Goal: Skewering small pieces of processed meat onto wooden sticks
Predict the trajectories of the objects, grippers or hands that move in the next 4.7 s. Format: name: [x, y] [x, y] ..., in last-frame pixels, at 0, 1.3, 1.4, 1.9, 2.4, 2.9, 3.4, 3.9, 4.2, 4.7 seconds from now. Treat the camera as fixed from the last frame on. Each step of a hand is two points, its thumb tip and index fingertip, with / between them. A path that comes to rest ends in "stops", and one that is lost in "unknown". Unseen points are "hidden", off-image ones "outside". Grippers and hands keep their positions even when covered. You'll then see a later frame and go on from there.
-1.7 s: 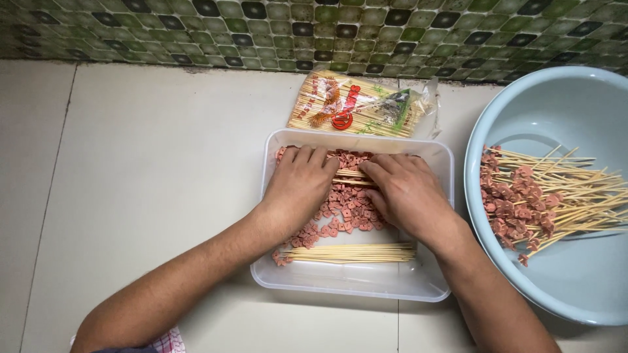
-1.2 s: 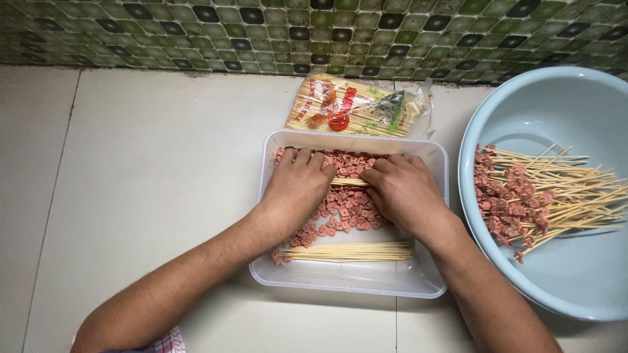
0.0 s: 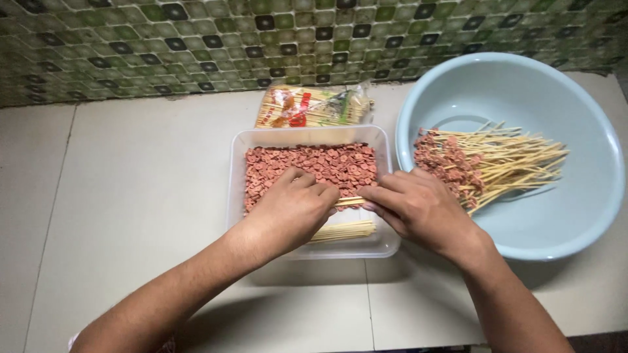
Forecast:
bundle of meat-tipped skewers: [350, 202] [494, 188] [501, 182] [517, 164] [505, 166] [502, 168] hidden hidden hidden hidden
left hand: [330, 213]/[327, 202] [468, 194]/[461, 189] [476, 190]/[467, 185] [492, 169]/[505, 159] [480, 173]/[499, 155] [472, 184]/[491, 153] [408, 192]/[416, 171] [315, 213]/[313, 189] [297, 210]/[297, 184] [296, 205]/[295, 180]
right hand: [365, 204]/[364, 198] [519, 190]/[506, 178] [523, 182]/[511, 172] [541, 158]/[536, 162] [518, 161]/[514, 160] [522, 168]/[518, 161] [442, 196]/[430, 183] [327, 215]/[314, 203] [303, 205]/[294, 192] [299, 196]/[293, 186]

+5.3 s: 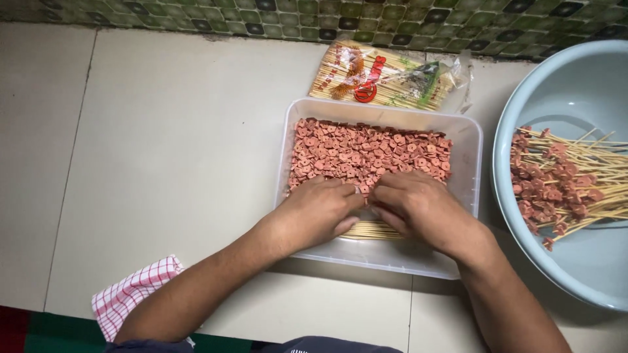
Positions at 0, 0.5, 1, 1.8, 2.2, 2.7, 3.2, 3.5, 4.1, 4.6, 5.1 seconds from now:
wooden skewer: hidden hidden hidden [366, 223] [371, 203] [399, 179] [431, 198] [437, 198] [436, 196] stops
left hand: [354, 222]/[355, 207] [337, 244]/[344, 219] [336, 229]/[345, 210] [336, 228]/[343, 213] [354, 210]/[356, 193] [336, 172]/[334, 165] [331, 184]/[338, 175] [327, 183]/[333, 175] [350, 165]/[353, 161] [352, 167]/[359, 157] [358, 174]/[366, 159]
right hand: [378, 213]/[378, 207] [388, 249]/[378, 220] [391, 238]/[393, 231] [382, 222]/[389, 220] [375, 206]/[376, 199] [386, 181]/[388, 177] [382, 198]/[382, 191] [386, 193]/[385, 191] [392, 183]/[391, 183] stops

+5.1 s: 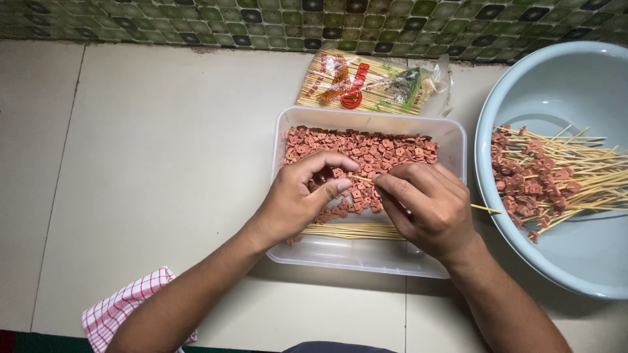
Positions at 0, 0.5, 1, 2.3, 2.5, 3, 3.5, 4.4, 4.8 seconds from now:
wooden skewer: [423, 194] [424, 196] [427, 195] [375, 153] [374, 152] [377, 152] stops
left hand: [350, 179]/[357, 163] [354, 185]/[362, 165] [344, 186]/[343, 178] [315, 157]/[310, 152] [314, 157]/[310, 151] [315, 160]/[310, 155] [347, 207]/[347, 194] [334, 237]/[334, 224] [333, 233]/[333, 225]
right hand: [379, 183]/[380, 184] [378, 188]/[375, 187] [378, 184]/[374, 187] [398, 176]/[384, 161] [395, 177]/[383, 159] [395, 184]/[382, 158] [393, 183]/[384, 160] [375, 239]/[375, 230] [378, 237]/[376, 230]

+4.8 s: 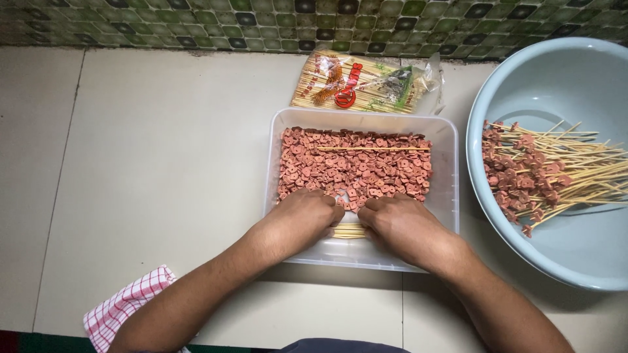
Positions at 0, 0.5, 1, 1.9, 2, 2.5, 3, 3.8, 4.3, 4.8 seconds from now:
wooden skewer: hidden [364, 211] [396, 191] [406, 203] [407, 204] [410, 201] [413, 199] [419, 194] stops
left hand: [330, 230]/[330, 222] [346, 212]/[348, 198] [329, 184]/[333, 179] [311, 191]/[320, 186] [310, 193]/[320, 190] [313, 194]/[319, 194] [323, 200]/[323, 191] [346, 196]/[349, 196] [342, 193]/[344, 193] [332, 192]/[334, 183]
right hand: [373, 233]/[371, 226] [362, 221]/[364, 214] [375, 191]/[367, 186] [367, 203]/[354, 201] [367, 204]/[354, 202] [367, 201]/[355, 199] [373, 194]/[361, 193] [379, 187]/[368, 184] stops

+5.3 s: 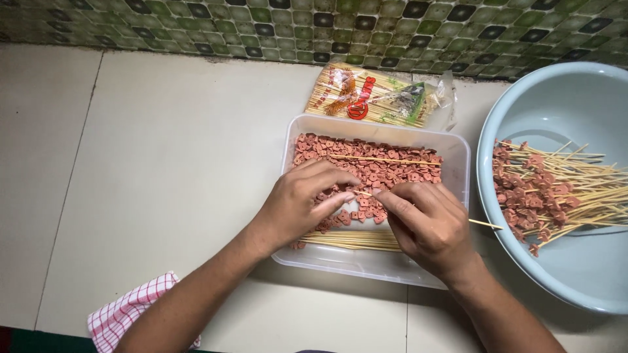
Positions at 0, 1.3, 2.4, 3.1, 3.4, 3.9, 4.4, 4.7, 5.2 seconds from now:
wooden skewer: [427, 209] [427, 209] [389, 186] [380, 164] [380, 158] [378, 162] [379, 169] [381, 163] [382, 163]
small pink meat slice: [354, 191] [358, 197] [326, 173] hidden hidden hidden hidden hidden hidden
left hand: [353, 193]/[362, 177] [354, 203]/[359, 186] [321, 176]/[324, 170] [313, 164]/[319, 161] [315, 166]/[319, 161] [317, 165]/[326, 141] [317, 167]/[323, 158] [317, 169]/[326, 158] [322, 166]/[328, 144]
right hand: [390, 200]/[378, 200] [384, 204]/[371, 201] [399, 194]/[390, 190] [405, 185]/[397, 175] [401, 186]/[394, 173] [404, 188]/[387, 177] [401, 193]/[386, 182] [401, 188]/[390, 173] [398, 190]/[389, 176]

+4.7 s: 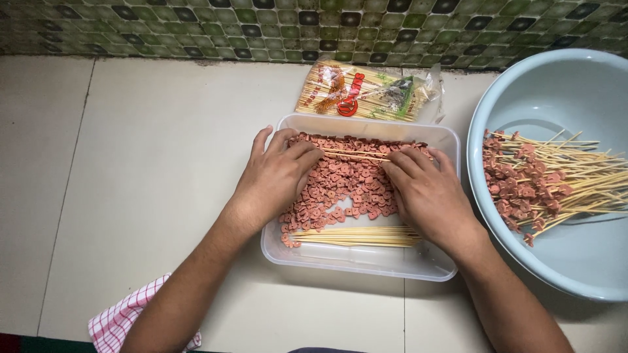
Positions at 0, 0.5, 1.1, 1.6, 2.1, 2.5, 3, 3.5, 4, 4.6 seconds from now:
wooden skewer: hidden hidden hidden hidden hidden [358, 230] [398, 205] [411, 204] [430, 204] [430, 205]
left hand: [309, 167]/[318, 156] [313, 164]/[318, 141] [343, 226]/[343, 215] [334, 235]/[334, 224] [332, 234]/[330, 227] [335, 231]/[332, 227] [326, 208]/[327, 196] [335, 205]/[334, 194] [339, 218]/[339, 207] [329, 215]/[338, 211]
right hand: [394, 183]/[382, 168] [389, 184]/[381, 171] [381, 225]/[377, 225] [378, 235]/[374, 227] [378, 239]/[376, 230] [376, 233]/[375, 228] [374, 210]/[369, 205] [378, 206]/[373, 199] [382, 208]/[380, 202] [385, 214]/[381, 206]

